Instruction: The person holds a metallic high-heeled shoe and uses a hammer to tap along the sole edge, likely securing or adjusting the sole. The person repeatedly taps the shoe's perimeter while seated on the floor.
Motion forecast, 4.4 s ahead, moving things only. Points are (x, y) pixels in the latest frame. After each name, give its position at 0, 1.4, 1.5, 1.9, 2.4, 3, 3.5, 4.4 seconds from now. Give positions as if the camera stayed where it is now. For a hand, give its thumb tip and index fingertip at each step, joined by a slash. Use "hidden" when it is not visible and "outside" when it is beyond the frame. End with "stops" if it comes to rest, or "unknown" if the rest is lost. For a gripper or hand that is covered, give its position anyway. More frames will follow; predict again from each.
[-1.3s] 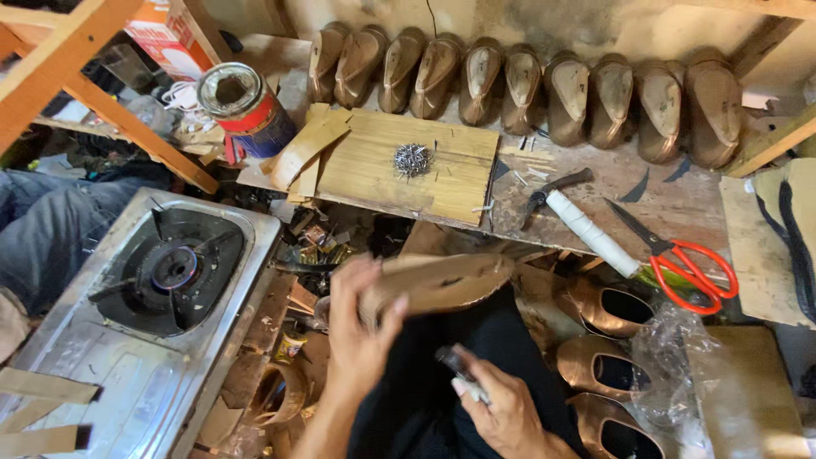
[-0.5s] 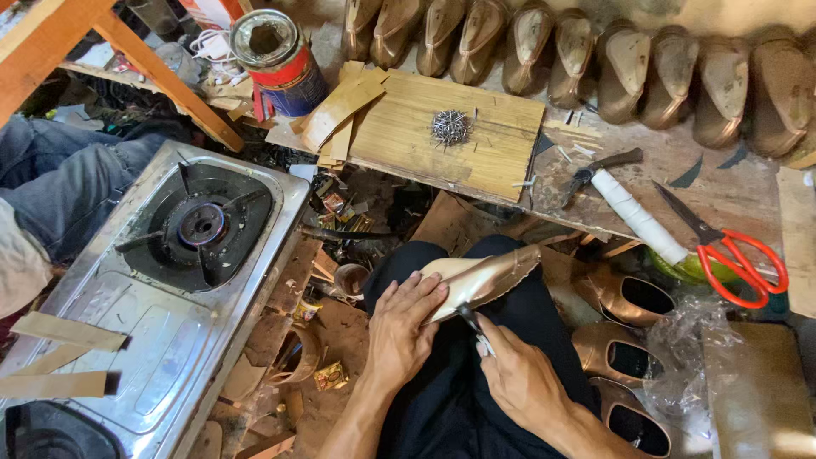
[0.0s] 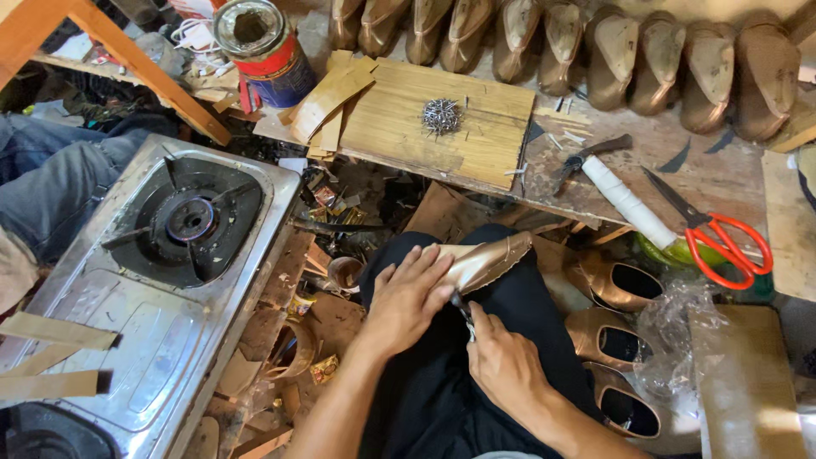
lasting pliers with white-wrapped handles: (465, 315) (494, 304) (493, 302) (510, 297) (515, 302) (507, 286) (526, 282) (503, 307)
left hand: (446, 294)/(449, 256) (463, 285)/(466, 242) (455, 288)/(462, 243) (462, 288)/(463, 245) (470, 281)/(463, 241) (467, 282)/(468, 231) (470, 281)/(472, 228) (400, 293)/(408, 266)
right hand: (478, 340)/(478, 300) (506, 329)/(495, 283) (495, 326)/(491, 291) (524, 318)/(509, 280) (520, 321)/(517, 298) (506, 307)/(523, 317) (520, 295)/(527, 284) (494, 319)/(495, 318)

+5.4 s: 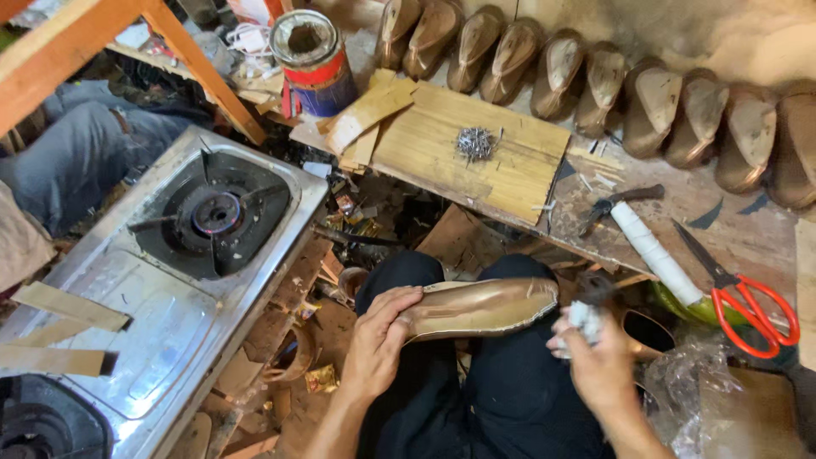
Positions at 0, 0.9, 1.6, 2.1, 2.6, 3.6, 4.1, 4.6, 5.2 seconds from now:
bronze shoe on a last: (478, 307) (478, 382) (479, 390) (498, 396) (492, 400) (500, 406) (498, 408) (499, 413) (496, 417)
lasting pliers with white-wrapped handles: (584, 314) (566, 421) (551, 369) (526, 342) (524, 368) (516, 367) (514, 369) (527, 373) (517, 374)
left hand: (401, 316)/(418, 292) (398, 357)/(417, 302) (485, 355)/(462, 293) (509, 357)/(496, 295) (498, 336)/(496, 303) (505, 330)/(507, 315) (505, 331)/(508, 315) (502, 338)/(504, 323) (496, 335)/(497, 327)
right hand: (565, 320)/(565, 309) (559, 427)/(544, 391) (547, 393)/(531, 365) (576, 378)/(531, 317) (517, 386)/(517, 342) (517, 393)/(523, 335) (519, 394)/(527, 343) (532, 401)/(522, 353) (512, 397)/(518, 410)

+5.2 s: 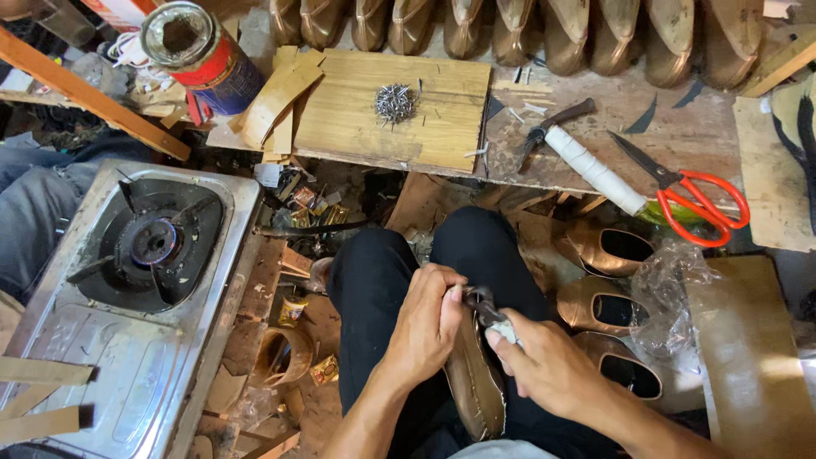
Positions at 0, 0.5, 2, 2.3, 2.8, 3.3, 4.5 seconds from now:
bronze shoe on a last: (473, 368) (464, 361) (409, 294) (406, 287) (412, 290) (414, 298) (408, 306)
lasting pliers with white-wrapped handles: (495, 321) (552, 365) (438, 313) (417, 316) (419, 330) (420, 349) (416, 370)
left hand: (458, 291)/(459, 283) (428, 279)/(449, 281) (392, 303)/(390, 270) (385, 293)/(380, 262) (385, 301)/(385, 277) (389, 318)/(389, 296) (385, 346)/(388, 314)
right hand: (493, 344)/(503, 355) (524, 372)/(516, 337) (472, 334)/(439, 282) (431, 313)/(414, 270) (434, 343)/(418, 287) (430, 363)/(421, 308) (424, 385)/(417, 340)

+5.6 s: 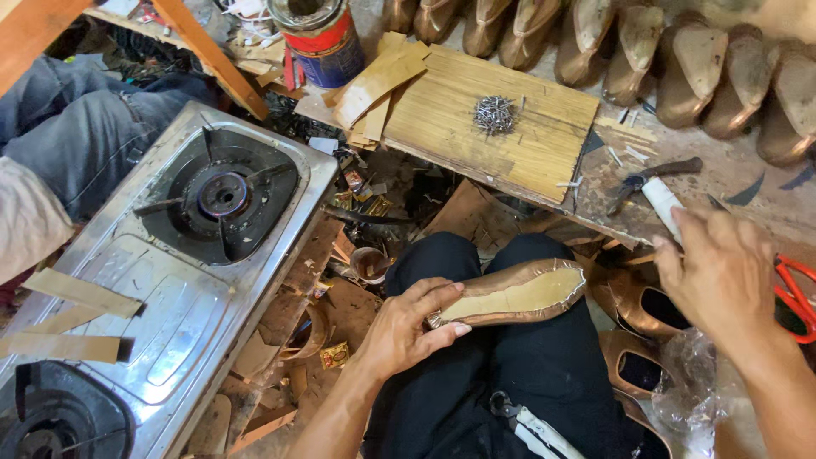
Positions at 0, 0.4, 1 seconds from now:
hammer with white-wrapped handle: (667, 208) (665, 211) (525, 354)
left hand: (462, 333)/(458, 289) (463, 331)/(456, 278) (463, 338)/(441, 279)
right hand: (657, 246)/(674, 218) (658, 217)/(661, 192) (518, 370)/(516, 310)

